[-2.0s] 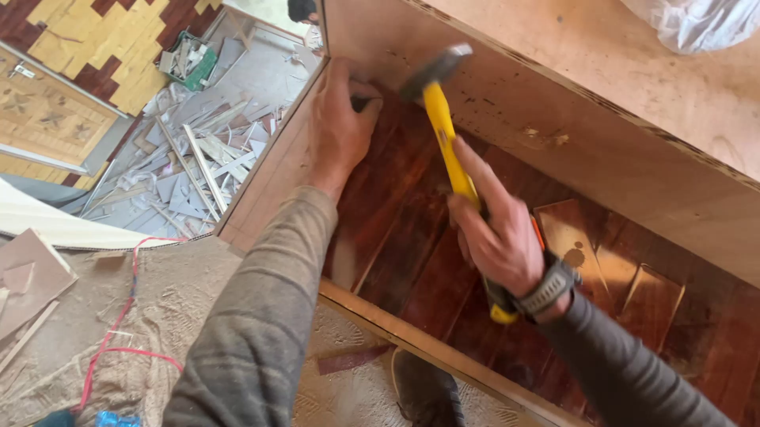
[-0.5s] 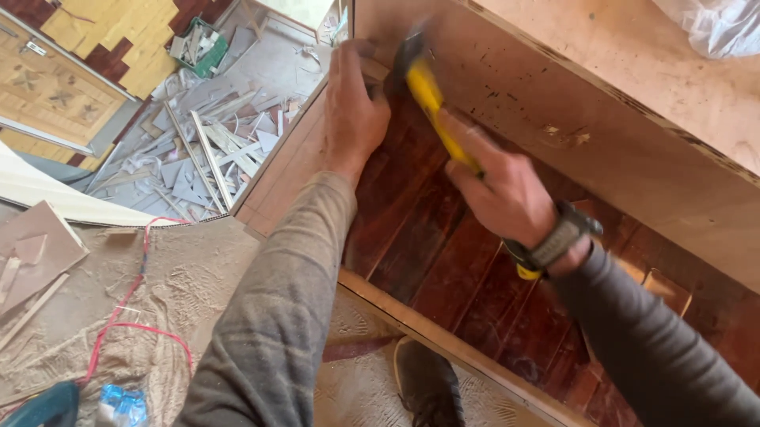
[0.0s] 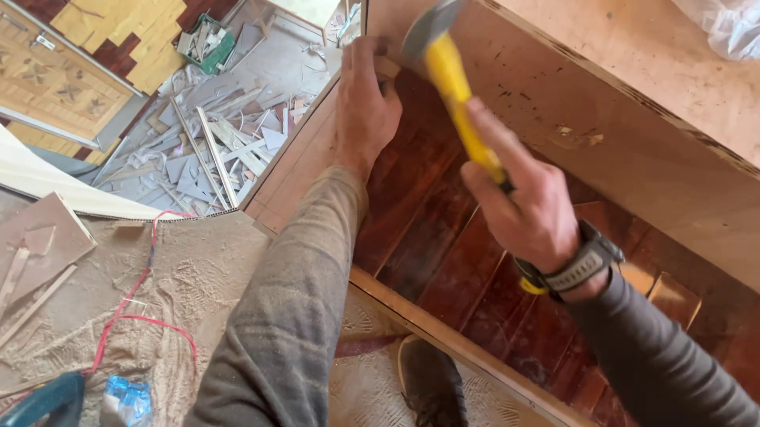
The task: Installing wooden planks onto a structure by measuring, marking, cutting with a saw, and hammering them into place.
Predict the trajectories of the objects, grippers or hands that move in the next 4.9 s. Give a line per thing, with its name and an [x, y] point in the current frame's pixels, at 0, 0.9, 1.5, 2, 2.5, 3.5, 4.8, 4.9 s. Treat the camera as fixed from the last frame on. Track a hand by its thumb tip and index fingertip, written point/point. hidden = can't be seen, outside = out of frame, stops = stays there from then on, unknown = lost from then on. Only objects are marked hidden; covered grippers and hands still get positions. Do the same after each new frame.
yellow-handled hammer: [477, 148] [475, 144] [478, 146] [466, 152] [506, 184] [478, 139] [513, 212] [512, 231]
left hand: [382, 83]/[388, 47] [384, 79]/[390, 56] [381, 81]/[386, 60] [384, 88]/[392, 62] [422, 119]/[413, 85] [402, 117]/[399, 133] [431, 112]/[414, 79] [428, 105]/[413, 84]
right hand: [471, 167]/[478, 107] [467, 165]/[469, 107] [471, 166]/[469, 106] [463, 174]/[457, 117] [493, 202]/[506, 139] [461, 153]/[462, 97] [502, 228]/[516, 163] [500, 251]/[516, 184]

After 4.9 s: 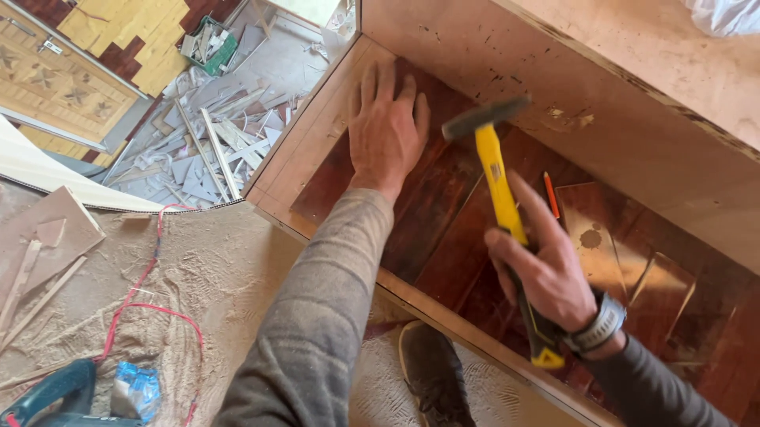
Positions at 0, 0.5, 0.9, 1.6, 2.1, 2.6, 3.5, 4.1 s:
yellow-handled hammer: [508, 221] [545, 244] [535, 243] stops
orange pencil: [551, 196] [551, 196] [551, 196] [436, 85] [427, 78] [429, 79] [461, 74] [559, 169]
left hand: [423, 97]/[409, 76] [408, 117]/[388, 86] [405, 122]/[392, 91] [387, 111]/[379, 89] [379, 110]/[373, 89] [381, 112]/[377, 92] [408, 105]/[401, 82] [374, 104]/[362, 84]
right hand: [495, 238]/[510, 173] [538, 266]/[564, 248] [582, 202]/[578, 192] [416, 84]/[420, 72] [415, 77]/[414, 73] [415, 74]/[416, 69] [452, 69]/[451, 60] [557, 175]/[561, 170]

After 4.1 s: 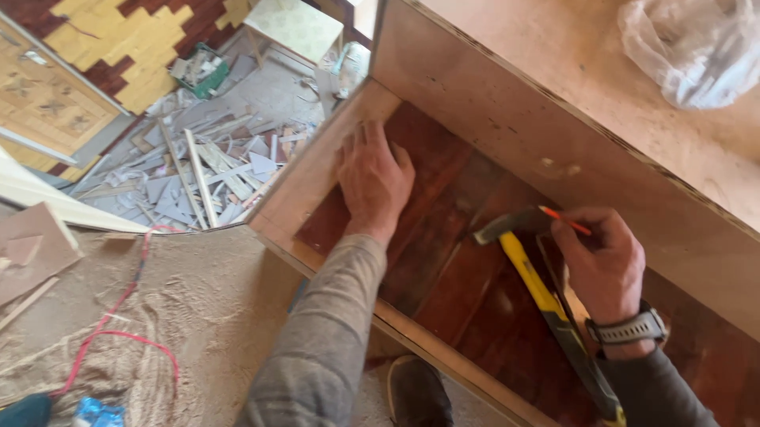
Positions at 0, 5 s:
left hand: [393, 149]/[384, 130] outside

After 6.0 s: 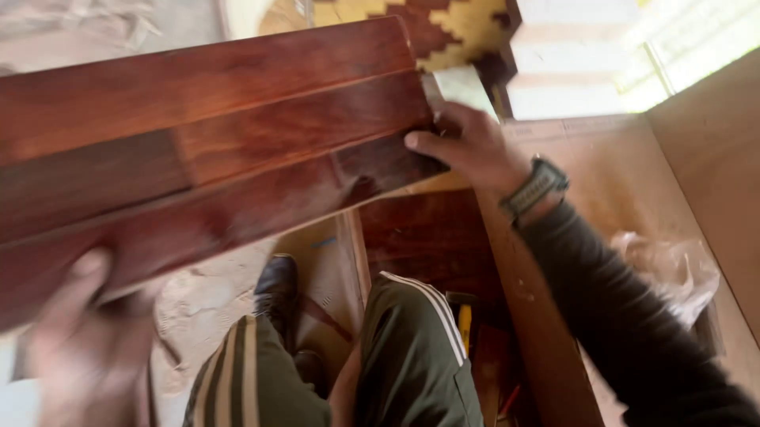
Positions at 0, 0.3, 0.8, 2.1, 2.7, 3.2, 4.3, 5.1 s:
yellow-handled hammer: [465, 332] [465, 332] [465, 332] [465, 332] [465, 332] [483, 263] [458, 242] [467, 237]
long red-brown wooden plank panel: [190, 166] [277, 152] [293, 145] [229, 154] [238, 176] [230, 186] [218, 191] [209, 189]
left hand: [102, 264]/[89, 229] [264, 183]/[249, 158] [307, 172]/[310, 162] [208, 189]/[198, 176] [200, 218]/[193, 206] [195, 221]/[189, 206] [184, 226]/[174, 210] [173, 228]/[167, 212]
right hand: [407, 138]/[414, 116] [430, 138]/[426, 71] [439, 135]/[425, 91] [405, 188]/[422, 173] [459, 317]/[484, 337] [461, 271]/[468, 274] [448, 253]/[446, 273] [460, 250]/[456, 268]

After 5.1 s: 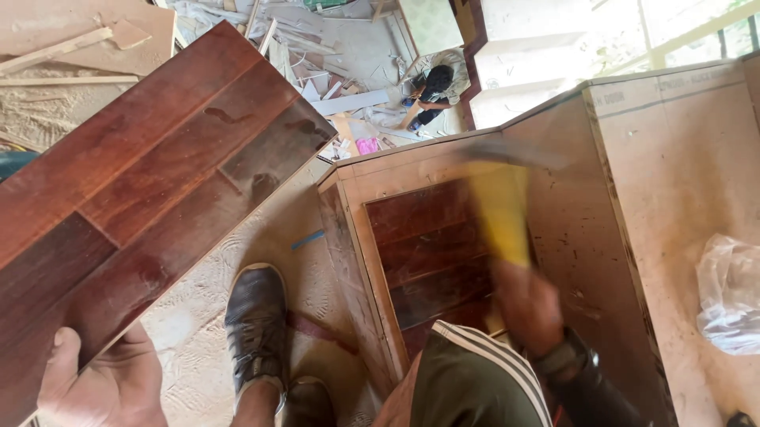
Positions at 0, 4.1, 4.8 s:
yellow-handled hammer: [508, 243] [525, 233] [544, 307]
long red-brown wooden plank panel: [119, 231] [105, 232] [103, 233]
left hand: [65, 332]/[45, 285] [44, 344]/[25, 299] [47, 339]/[21, 292]
right hand: [508, 267]/[497, 284] [517, 255]/[517, 300] [532, 339]/[533, 369]

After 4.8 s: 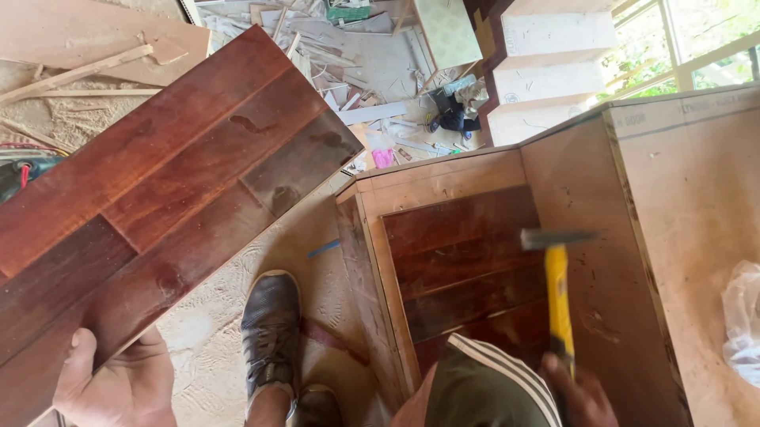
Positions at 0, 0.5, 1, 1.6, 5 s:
yellow-handled hammer: [560, 326] [513, 322] stops
long red-brown wooden plank panel: [137, 237] hidden hidden [302, 153] hidden

